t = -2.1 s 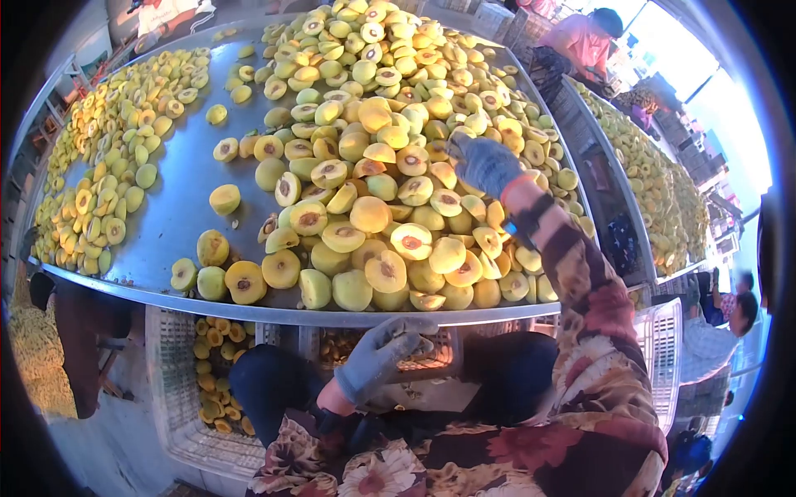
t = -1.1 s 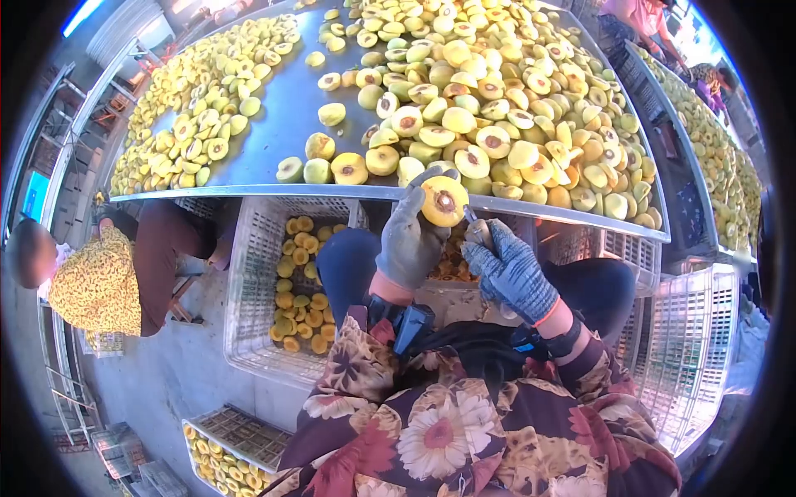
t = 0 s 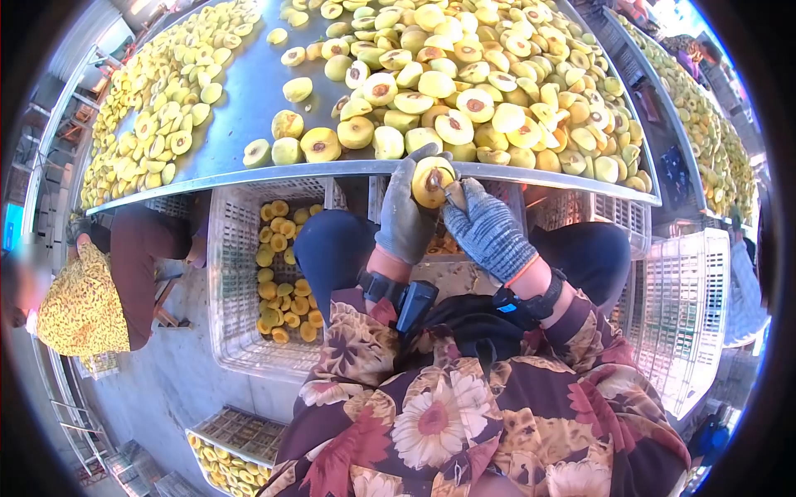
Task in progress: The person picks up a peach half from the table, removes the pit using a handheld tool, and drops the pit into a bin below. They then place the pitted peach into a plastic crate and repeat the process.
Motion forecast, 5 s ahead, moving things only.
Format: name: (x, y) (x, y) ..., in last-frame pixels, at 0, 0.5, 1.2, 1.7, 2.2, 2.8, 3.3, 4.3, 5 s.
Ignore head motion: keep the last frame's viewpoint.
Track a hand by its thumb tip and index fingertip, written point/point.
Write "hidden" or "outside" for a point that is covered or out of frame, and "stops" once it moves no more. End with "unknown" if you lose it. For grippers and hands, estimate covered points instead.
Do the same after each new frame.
metal pitting tool: (454, 194) (444, 203) (446, 220) (443, 224) (446, 226) (460, 227) (503, 222) hidden (474, 167)
yellow peach half: (433, 181) (431, 185) (432, 197) (432, 198) (439, 204) (456, 206) (483, 191) (279, 225) hidden
yellow peach half: hidden hidden hidden hidden hidden hidden hidden (530, 134) (456, 191)
left hand: (441, 178)/(437, 153) (436, 176)/(423, 160) (392, 162)/(435, 176) (391, 165)/(430, 178) (404, 163)/(446, 187) (435, 160)/(468, 191) (451, 146)/(491, 169) (262, 192)/(251, 186) (433, 154)/(450, 158)
right hand: (446, 212)/(457, 188) (443, 220)/(449, 201) (438, 239)/(440, 231) (442, 253)/(434, 250) (446, 262)/(446, 254) (480, 241)/(458, 251) (517, 249)/(496, 247) (531, 152)/(538, 134) (468, 188)/(472, 161)

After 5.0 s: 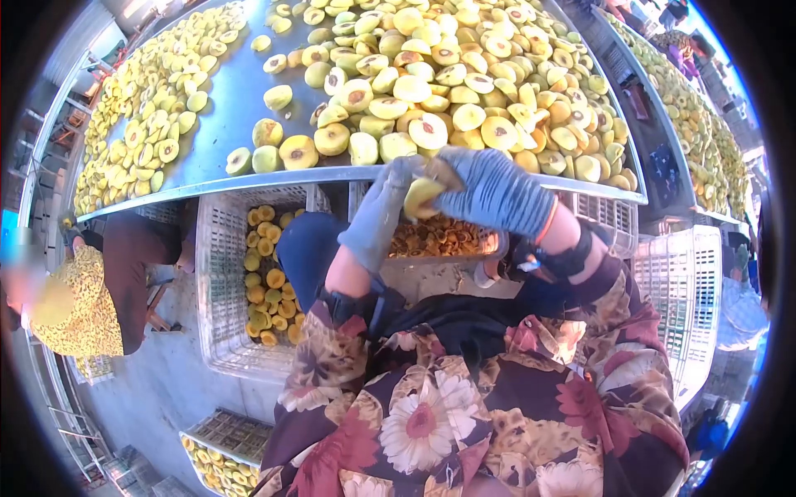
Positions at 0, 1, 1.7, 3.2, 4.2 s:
metal pitting tool: (440, 171) (426, 224) (422, 238) (495, 198) (474, 122)
yellow peach half: (423, 196) (410, 212) (406, 219) (285, 233) hidden
left hand: (399, 160)/(419, 164) (402, 196)/(409, 181) (369, 176)/(413, 189) (259, 204)/(271, 198) (328, 170)/(349, 162)
right hand: (434, 193)/(439, 166) (418, 246)/(429, 226) (429, 283)/(417, 271) (499, 227)/(504, 214) (470, 140)/(467, 150)

